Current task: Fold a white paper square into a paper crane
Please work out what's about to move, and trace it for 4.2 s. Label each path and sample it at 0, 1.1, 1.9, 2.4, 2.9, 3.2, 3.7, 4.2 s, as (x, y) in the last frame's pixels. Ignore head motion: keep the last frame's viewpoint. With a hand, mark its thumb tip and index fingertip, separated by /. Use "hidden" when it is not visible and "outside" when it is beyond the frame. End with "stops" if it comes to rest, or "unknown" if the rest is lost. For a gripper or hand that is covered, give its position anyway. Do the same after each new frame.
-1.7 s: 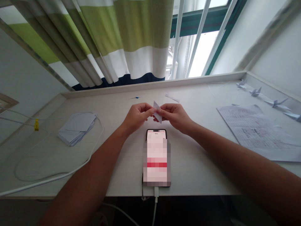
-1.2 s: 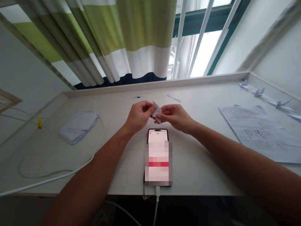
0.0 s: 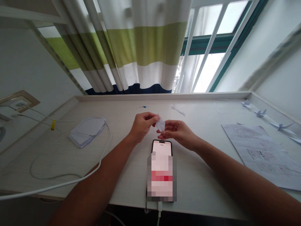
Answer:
left hand: (161, 117)/(159, 118) (161, 115)/(160, 116) (165, 122)/(163, 115) (161, 125)/(161, 122) stops
right hand: (161, 133)/(158, 126) (161, 133)/(159, 127) (168, 125)/(162, 123) (161, 133)/(160, 125) (158, 140)/(157, 125) (157, 141)/(157, 125) (159, 137)/(157, 126) (162, 130)/(160, 126)

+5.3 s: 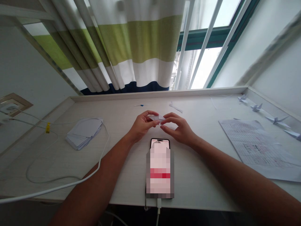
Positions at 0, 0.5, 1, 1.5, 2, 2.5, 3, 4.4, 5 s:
right hand: (161, 125)/(161, 125) (165, 123)/(160, 117) (162, 123)/(156, 118) (161, 121)/(159, 119) (161, 122)/(162, 121) (163, 121)/(162, 119) (164, 121)/(162, 121) (162, 122)/(168, 118) (162, 121)/(166, 115)

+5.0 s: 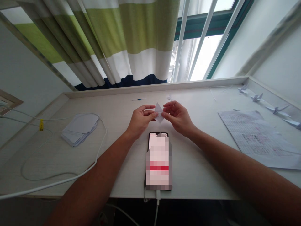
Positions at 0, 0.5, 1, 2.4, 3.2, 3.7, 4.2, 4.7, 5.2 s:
left hand: (161, 113)/(156, 107) (162, 113)/(159, 108) (161, 112)/(158, 108) (159, 111)/(158, 108) (161, 119)/(161, 109) (161, 119)/(160, 111) (158, 112)/(156, 109) (159, 114)/(159, 106) (161, 116)/(160, 108)
right hand: (160, 114)/(164, 108) (162, 111)/(163, 112) (161, 114)/(160, 112) (160, 114)/(160, 113) (160, 115)/(161, 116) (161, 117)/(160, 117) (161, 118)/(159, 118) (161, 117)/(161, 117) (163, 112)/(163, 113)

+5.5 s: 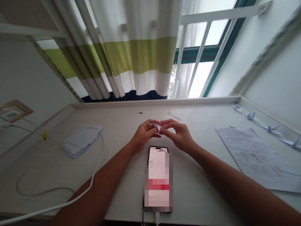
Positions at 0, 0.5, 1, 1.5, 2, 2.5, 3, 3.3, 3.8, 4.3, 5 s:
small folded white origami paper: (158, 127) (160, 127) (161, 127) (161, 129) (161, 129) (160, 129) (161, 131) (162, 131) stops
right hand: (160, 130)/(159, 130) (162, 125)/(163, 127) (161, 130)/(161, 124) (162, 129)/(162, 130) (163, 128)/(162, 128) stops

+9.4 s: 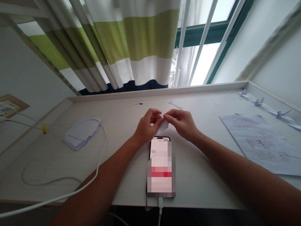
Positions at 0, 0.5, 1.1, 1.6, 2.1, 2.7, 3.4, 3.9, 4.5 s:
small folded white origami paper: (163, 126) (163, 125) (163, 124) (164, 126) (163, 125) (166, 121) (168, 122) (167, 124) (165, 122)
left hand: (165, 119)/(161, 114) (165, 119)/(161, 114) (164, 119)/(160, 113) (165, 120)/(161, 113) (163, 116)/(159, 112) (167, 118)/(164, 121) (170, 121)/(167, 124) (168, 118)/(167, 123) (167, 118)/(165, 121)
right hand: (162, 116)/(163, 118) (166, 110)/(164, 118) (162, 114)/(161, 118) (163, 116)/(163, 119) (161, 116)/(160, 120) (164, 112)/(164, 117) (165, 112)/(167, 118) (164, 113)/(163, 117) (163, 115)/(164, 115)

